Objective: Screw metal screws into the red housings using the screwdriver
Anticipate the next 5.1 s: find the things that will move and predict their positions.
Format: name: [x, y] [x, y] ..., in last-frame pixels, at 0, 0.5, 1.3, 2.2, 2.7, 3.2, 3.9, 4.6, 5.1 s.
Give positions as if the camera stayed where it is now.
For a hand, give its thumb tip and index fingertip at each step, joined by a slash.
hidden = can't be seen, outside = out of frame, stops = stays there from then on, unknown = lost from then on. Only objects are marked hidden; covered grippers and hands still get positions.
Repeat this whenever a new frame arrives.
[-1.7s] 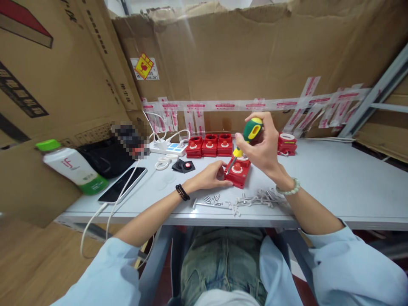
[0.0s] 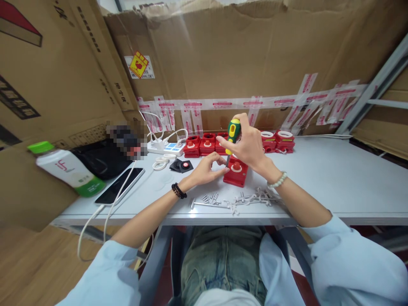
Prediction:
green and yellow screwdriver: [233, 138] [230, 134] [230, 137] [235, 139] [229, 140] [232, 140] [230, 141] [276, 160] [283, 183]
red housing with white ring: [237, 171] [237, 170] [238, 170] [237, 170] [237, 172] [239, 171] [238, 172] [242, 167] [227, 165]
left hand: [229, 169]/[226, 166] [231, 160]/[230, 160] [232, 160]/[232, 162] [232, 161]/[230, 163] [242, 177]/[234, 158] [240, 176]/[232, 162] [240, 176]/[235, 159] [250, 176]/[238, 153] [217, 171]/[223, 152]
right hand: [219, 137]/[230, 124] [225, 139]/[227, 121] [225, 143]/[223, 123] [225, 144]/[224, 126] [224, 141]/[225, 120] [226, 143]/[226, 124] [224, 143]/[226, 126] [263, 168]/[273, 166] [280, 191]/[289, 193]

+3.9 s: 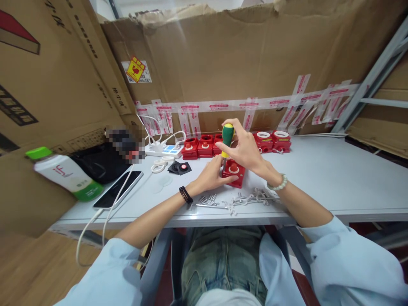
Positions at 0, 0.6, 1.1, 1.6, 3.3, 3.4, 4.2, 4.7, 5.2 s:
green and yellow screwdriver: [226, 142] [271, 160] [279, 182] [263, 150] [241, 128] [244, 124] [256, 138] [255, 140] [244, 152]
red housing with white ring: [234, 173] [238, 167] [223, 166] [225, 169] stops
left hand: [238, 177]/[232, 160] [247, 177]/[235, 154] [214, 172]/[220, 153] [251, 183]/[250, 180] [308, 237]/[356, 256] [270, 196]/[289, 190] [239, 165]/[236, 159] [231, 167]/[231, 159] [229, 161]/[227, 151]
right hand: [220, 144]/[222, 128] [258, 168]/[268, 166] [276, 191]/[285, 192] [254, 162]/[266, 160] [238, 137]/[246, 133] [240, 132]/[250, 129] [253, 145]/[259, 145] [245, 150]/[251, 150] [230, 160]/[230, 159]

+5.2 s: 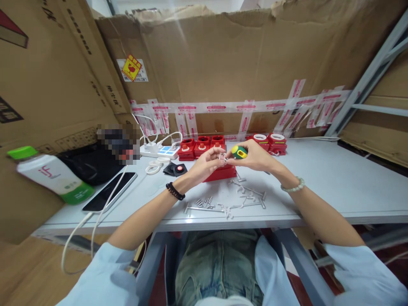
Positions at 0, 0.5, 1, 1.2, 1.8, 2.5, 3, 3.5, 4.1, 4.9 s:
green and yellow screwdriver: [240, 154] [240, 154] [243, 150] [257, 143] [251, 146] [252, 147] [253, 147] [251, 149] [249, 151] [249, 147]
red housing with white ring: [221, 173] [221, 173] [221, 173] [221, 168] [210, 148] [212, 150] [211, 150] [211, 151] [210, 150] [211, 147]
small white plastic hook: [224, 159] [225, 158] [226, 156] [241, 145] [237, 150] [235, 155] [235, 156] [235, 158] [235, 153] [232, 146]
left hand: [225, 163]/[224, 152] [227, 162]/[223, 153] [226, 158]/[221, 150] [227, 174]/[223, 155] [213, 159]/[207, 135] [214, 163]/[210, 137] [213, 163]/[210, 136] [213, 164]/[211, 138] [214, 161]/[209, 137] [216, 157]/[208, 135]
right hand: [227, 162]/[227, 161] [227, 161]/[231, 162] [231, 153]/[232, 153] [242, 144]/[245, 143] [237, 152]/[238, 151] [234, 156]/[237, 157] [234, 157]/[237, 158] [233, 159]/[236, 159] [232, 155]/[238, 156] [229, 144]/[236, 151]

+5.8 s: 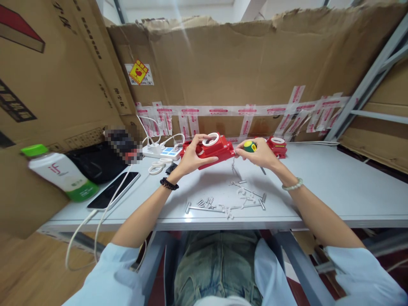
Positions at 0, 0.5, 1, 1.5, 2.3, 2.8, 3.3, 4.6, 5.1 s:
green and yellow screwdriver: [252, 149] [251, 153] [252, 156] [243, 167] [254, 150] [249, 156] [256, 155] [248, 147] [252, 149]
red housing with white ring: [214, 150] [215, 151] [217, 151] [214, 151] [227, 165] [236, 169] [243, 164] [243, 146] [245, 144]
red housing cover: hidden hidden hidden hidden [220, 145] [220, 145] [220, 145] [219, 146] [223, 154]
red housing base: hidden hidden hidden hidden hidden hidden hidden [220, 157] [224, 164]
left hand: [218, 160]/[210, 139] [220, 163]/[212, 141] [220, 163]/[217, 146] [218, 161]/[212, 142] [230, 172]/[226, 156] [239, 177]/[236, 159] [228, 168]/[225, 150] [221, 159]/[226, 146] [226, 164]/[224, 163]
right hand: [234, 150]/[235, 154] [234, 156]/[240, 161] [235, 157]/[247, 157] [237, 177]/[249, 174] [248, 156]/[247, 156] [238, 166]/[233, 155] [248, 165]/[247, 154] [239, 150]/[243, 148] [242, 152]/[245, 153]

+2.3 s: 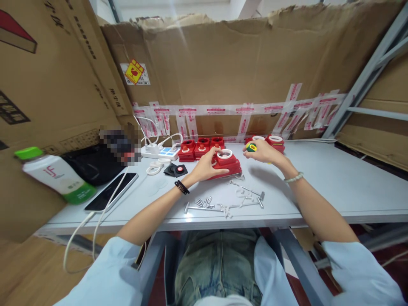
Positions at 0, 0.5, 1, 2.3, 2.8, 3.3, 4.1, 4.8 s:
green and yellow screwdriver: [252, 149] [246, 154] [253, 154] [246, 146] [250, 148] [242, 152] [246, 143] [255, 142]
red housing with white ring: [225, 164] [234, 168] [241, 163] [240, 145] [242, 143] [242, 143] hidden hidden
red housing cover: [217, 143] [217, 143] [217, 143] [217, 145] [221, 153] [220, 163] [226, 139] [239, 141]
red housing base: hidden hidden hidden [218, 156] [222, 163] [221, 173] [217, 174] [217, 174]
left hand: [228, 171]/[224, 155] [237, 176]/[234, 157] [226, 167]/[223, 149] [219, 158]/[224, 145] [224, 163]/[222, 162] [218, 178]/[216, 157] [227, 159]/[217, 134] [205, 187]/[206, 188]
right hand: [246, 155]/[245, 154] [236, 165]/[231, 154] [246, 164]/[245, 153] [237, 149]/[241, 146] [240, 150]/[243, 152] [229, 157]/[232, 153] [226, 141]/[228, 132] [233, 146]/[240, 130]

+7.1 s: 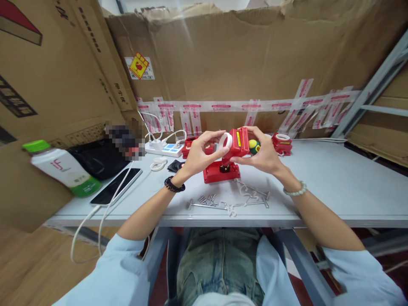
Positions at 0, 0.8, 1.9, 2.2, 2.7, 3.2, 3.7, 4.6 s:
white plastic ring: [226, 142] [225, 142] [225, 143] [228, 145] [227, 144] [226, 144] [226, 143] [230, 149]
left hand: [228, 148]/[227, 133] [229, 149]/[226, 133] [229, 148]/[226, 136] [229, 157]/[232, 132] [229, 154]/[231, 134] [227, 152]/[228, 134] [229, 152]/[227, 135] [231, 163]/[235, 141]

